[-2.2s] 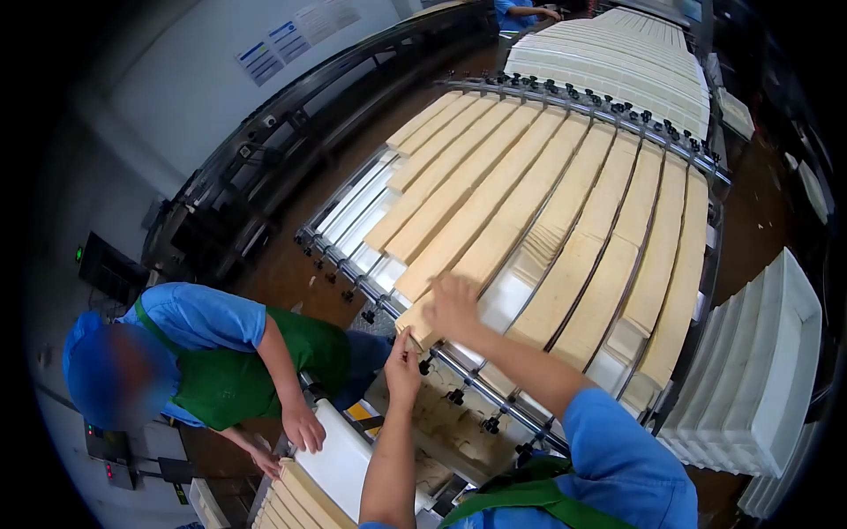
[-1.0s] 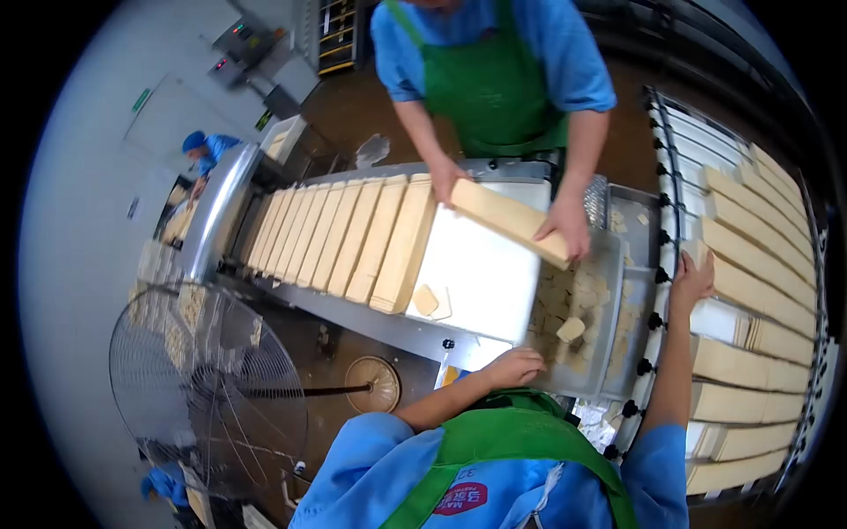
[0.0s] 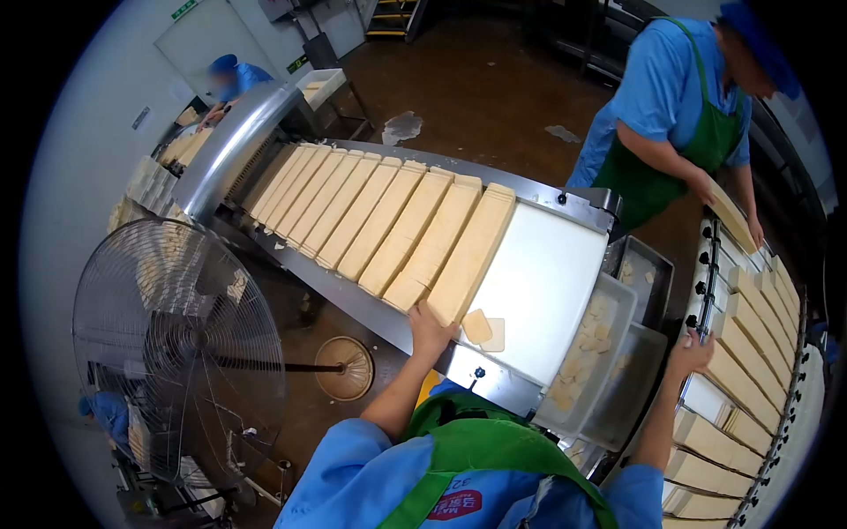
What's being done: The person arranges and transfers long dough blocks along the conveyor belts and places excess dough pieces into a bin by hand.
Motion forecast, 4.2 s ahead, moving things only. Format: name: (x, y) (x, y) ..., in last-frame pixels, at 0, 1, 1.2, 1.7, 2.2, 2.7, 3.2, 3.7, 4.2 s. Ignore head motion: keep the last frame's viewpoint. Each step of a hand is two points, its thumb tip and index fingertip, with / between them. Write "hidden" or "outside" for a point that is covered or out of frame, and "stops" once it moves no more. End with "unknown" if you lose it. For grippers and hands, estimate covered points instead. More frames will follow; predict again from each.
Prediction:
long dough block: (474, 254) (500, 272) (539, 288) (678, 374) (706, 394) (715, 400) (732, 422) stops
left hand: (454, 326)/(426, 302) (469, 334)/(449, 293) (492, 339)/(477, 298) (626, 372)/(650, 336) (676, 386)/(696, 363) (680, 391)/(698, 370) (684, 391)/(699, 378) (629, 386)/(637, 377) (460, 331)/(457, 321)
right hand: (690, 335)/(692, 328) (529, 226)/(561, 221) (568, 255)/(604, 257) (715, 386)/(718, 404) (730, 406)/(725, 415) (733, 416)/(731, 421) (718, 384)/(730, 385) (683, 384)/(703, 373) (585, 394)/(595, 378)

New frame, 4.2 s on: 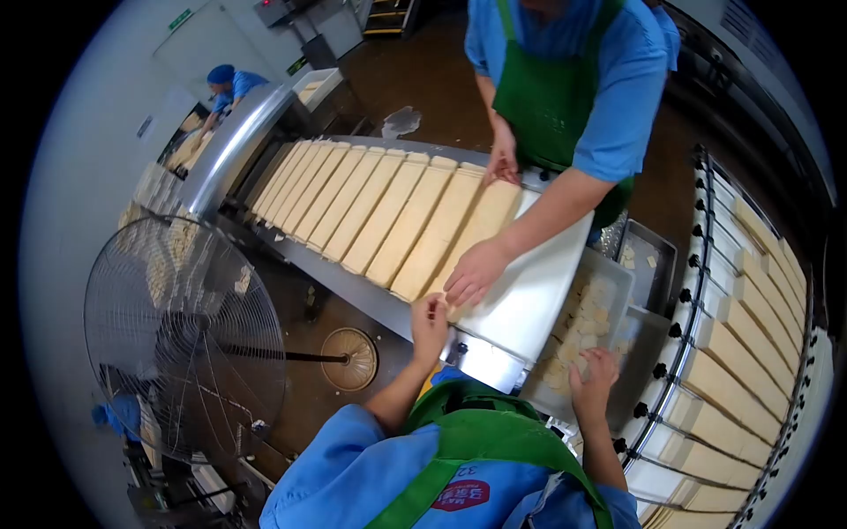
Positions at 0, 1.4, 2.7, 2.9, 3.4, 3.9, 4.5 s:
long dough block: (439, 231) (475, 231) (624, 293) (668, 368) (651, 472) (646, 487) (665, 490)
left hand: (447, 307)/(445, 297) (458, 302)/(428, 285) (561, 301)/(575, 263) (616, 364)/(642, 331) (617, 472)/(655, 448) (606, 500)/(638, 484) (624, 491)/(648, 491)
right hand: (575, 370)/(585, 353) (478, 175)/(498, 161) (698, 297)/(710, 313) (729, 383)/(733, 399) (693, 478)/(686, 487) (692, 484)/(683, 491) (699, 492)/(702, 499)

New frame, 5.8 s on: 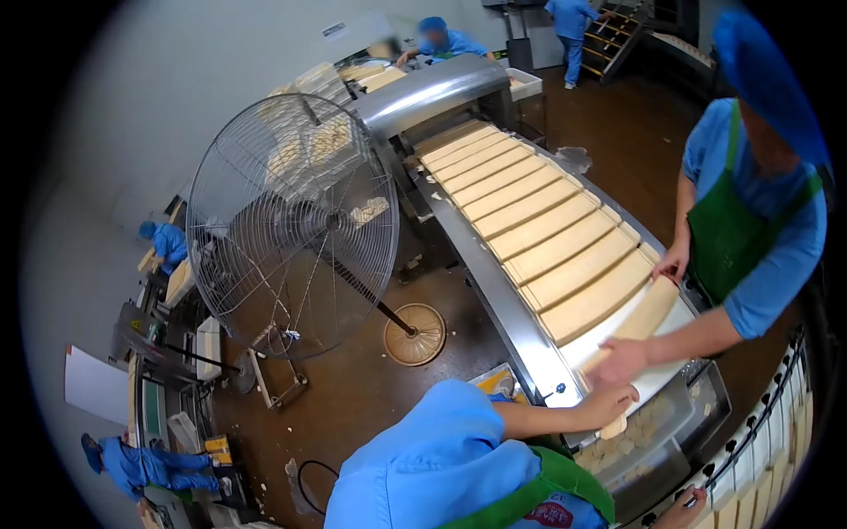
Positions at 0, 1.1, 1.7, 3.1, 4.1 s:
long dough block: (602, 294) (593, 291) (627, 317) outside outside
left hand: (627, 403)/(632, 399) (564, 351)/(559, 310) (569, 358)/(581, 322) outside outside
right hand: (694, 482)/(704, 485) (641, 261)/(657, 250) (670, 315)/(695, 319) outside outside

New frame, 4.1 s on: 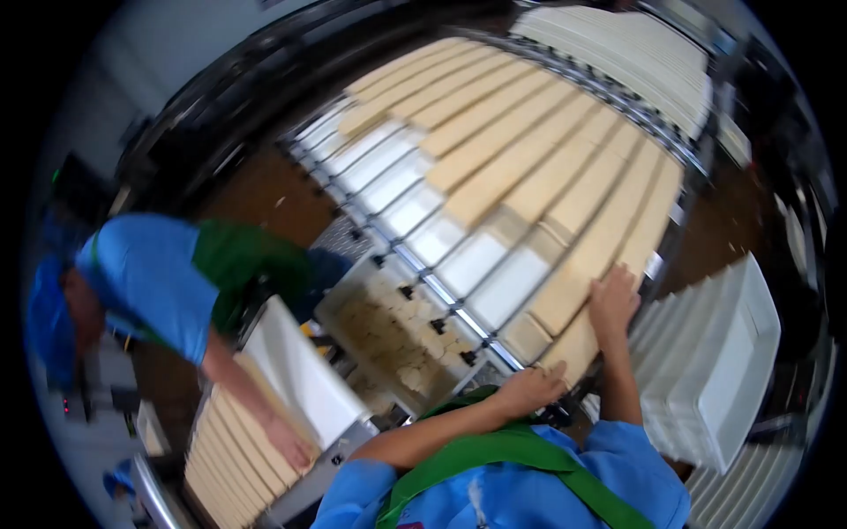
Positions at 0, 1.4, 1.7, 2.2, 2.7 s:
long dough block: (592, 328) (551, 328) stops
long dough block: hidden (274, 401) (285, 399) (305, 376) (400, 329)
left hand: (547, 391)/(553, 385) (300, 451)/(279, 461) (301, 448)/(276, 458) (303, 440)/(276, 440) (347, 400)/(314, 374)
right hand: (596, 284)/(620, 267) (281, 388)/(269, 367) (228, 390)/(221, 368) (260, 359)/(258, 324) (416, 284)/(456, 261)

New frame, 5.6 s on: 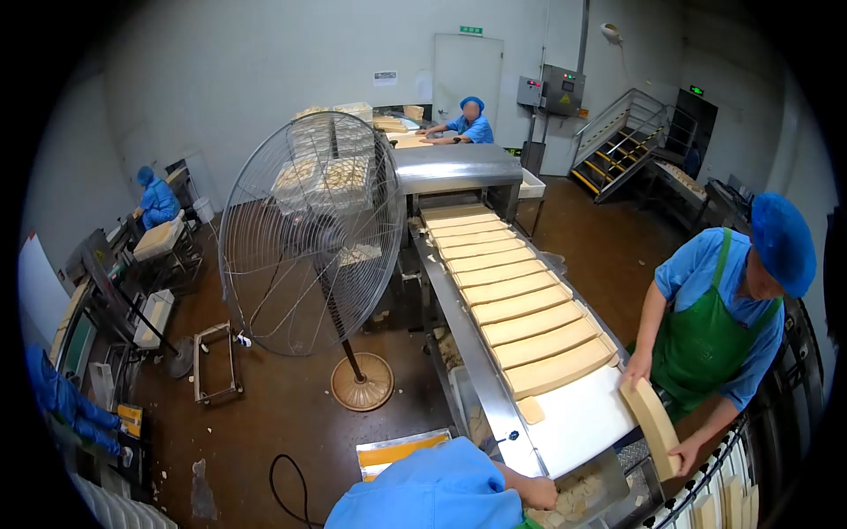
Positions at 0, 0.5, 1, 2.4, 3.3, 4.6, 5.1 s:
long dough block: (545, 344) (545, 344) (545, 344) (545, 344) (558, 352) outside outside

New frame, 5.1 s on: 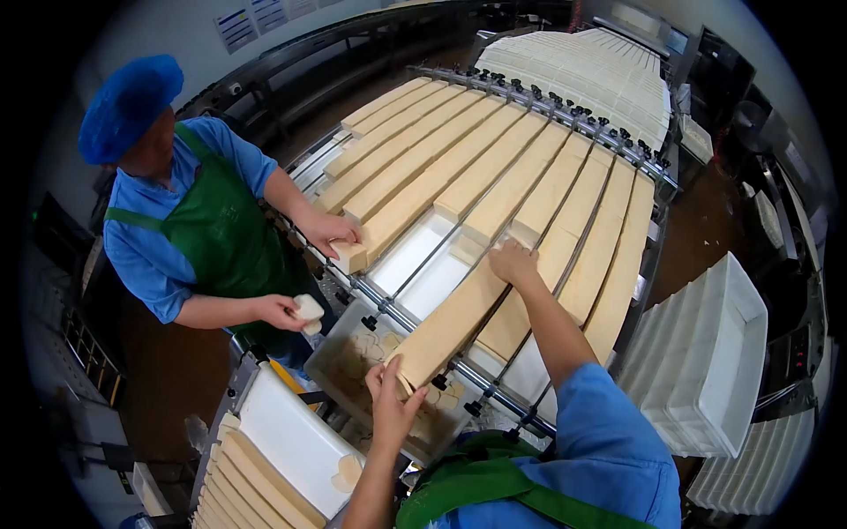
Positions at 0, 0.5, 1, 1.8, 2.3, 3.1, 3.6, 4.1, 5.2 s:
long dough block: (450, 317) (490, 274) stops
long dough block: (266, 496) (266, 496) (266, 496) (266, 496) (292, 465) (307, 449) (344, 353) (405, 256) hidden
left hand: (428, 392)/(398, 359) (440, 358)/(426, 328) (372, 429)/(346, 410) outside (305, 524)/(289, 523) (320, 507)/(288, 507) (317, 434)/(281, 420) (355, 312)/(340, 286) unknown
right hand: (494, 249)/(509, 248) (455, 309)/(455, 286) (432, 345)/(422, 338) (292, 494)/(281, 495) (233, 475)/(220, 455) (246, 430)/(244, 404) (323, 314)/(353, 283) (427, 228)/(445, 211) unknown

